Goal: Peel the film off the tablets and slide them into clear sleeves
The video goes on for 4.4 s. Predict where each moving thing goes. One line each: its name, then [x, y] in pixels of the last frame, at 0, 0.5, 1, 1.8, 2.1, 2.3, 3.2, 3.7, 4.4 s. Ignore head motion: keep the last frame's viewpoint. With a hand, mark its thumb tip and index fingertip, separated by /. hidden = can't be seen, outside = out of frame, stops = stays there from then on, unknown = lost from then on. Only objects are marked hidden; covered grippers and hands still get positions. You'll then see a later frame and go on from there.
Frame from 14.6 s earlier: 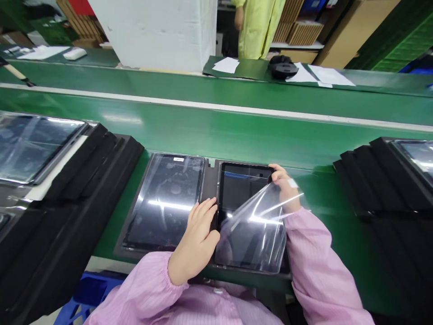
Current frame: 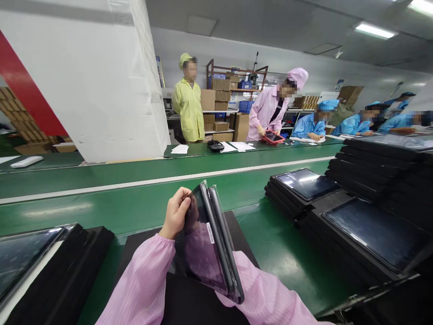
black tablet with clear film: [202, 240] [214, 259] [190, 251] [178, 246] [178, 246] [178, 246] [180, 260] [183, 266] [193, 248]
black tablet with clear film: [224, 242] [245, 252] [201, 242] [187, 243] [187, 242] [187, 242] [190, 257] [195, 261] [207, 244]
left hand: [190, 196]/[190, 201] [190, 212]/[190, 200] [152, 172]/[168, 187] [161, 169]/[176, 187] [163, 169]/[175, 185] [164, 170]/[175, 186] [165, 169]/[181, 188] [167, 176]/[185, 188] [173, 174]/[184, 187]

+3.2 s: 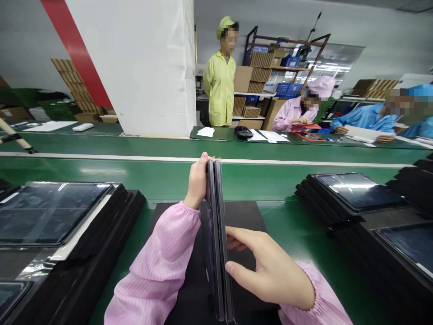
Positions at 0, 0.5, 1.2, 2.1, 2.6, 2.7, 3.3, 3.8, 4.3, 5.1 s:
black tablet with clear film: [213, 240] [217, 247] [224, 232] [223, 243] [219, 244] [221, 245] stops
black tablet with clear film: [223, 240] [230, 246] [239, 232] [236, 243] [229, 245] [231, 247] [237, 247] [235, 246] stops
left hand: [206, 148]/[217, 170] [209, 155]/[222, 172] [212, 154]/[219, 171] [214, 155]/[223, 174] [221, 160]/[233, 173] [223, 161]/[234, 176] [230, 162]/[238, 176] [228, 161]/[237, 174] [240, 201]/[244, 175] [236, 221]/[243, 174]
right hand: [228, 264]/[212, 231] [225, 197]/[220, 168] [230, 190]/[221, 171] [230, 198]/[225, 174] [230, 205]/[232, 166] [231, 203]/[234, 166] [236, 196]/[238, 166] [235, 194]/[235, 166] [236, 202]/[236, 169] [232, 216]/[235, 173]

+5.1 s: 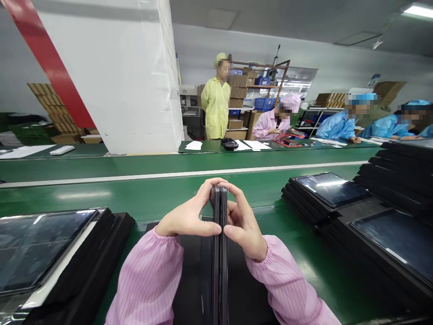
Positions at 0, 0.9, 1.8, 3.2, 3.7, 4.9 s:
black tablet with clear film: [214, 256] [218, 261] [223, 263] [228, 258] [238, 265] [232, 261]
black tablet with clear film: [224, 256] [229, 261] [236, 264] [251, 259] [263, 269] [253, 266]
left hand: [224, 230]/[227, 185] [227, 243]/[231, 196] [228, 228]/[235, 205] [238, 215]/[241, 206] [250, 224]/[253, 213] [248, 225]/[253, 215]
right hand: [220, 226]/[219, 185] [225, 226]/[225, 195] [234, 223]/[231, 201] [251, 226]/[242, 203] [269, 229]/[255, 212] [260, 236]/[254, 214]

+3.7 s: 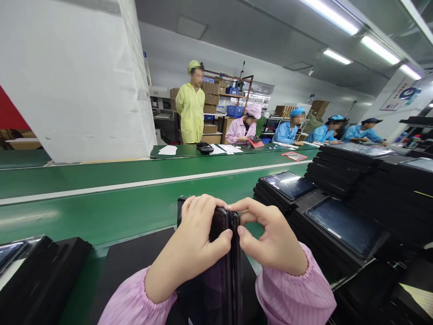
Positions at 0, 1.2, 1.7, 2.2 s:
black tablet with clear film: [213, 273] [206, 270] [207, 267] [200, 264]
black tablet with clear film: [236, 271] [227, 270] [237, 263] [215, 260]
left hand: [224, 228]/[226, 215] [221, 228]/[226, 217] [186, 211]/[185, 202] unknown
right hand: [240, 229]/[227, 215] [233, 238]/[226, 218] [220, 259]/[229, 219] [209, 297]/[211, 250]

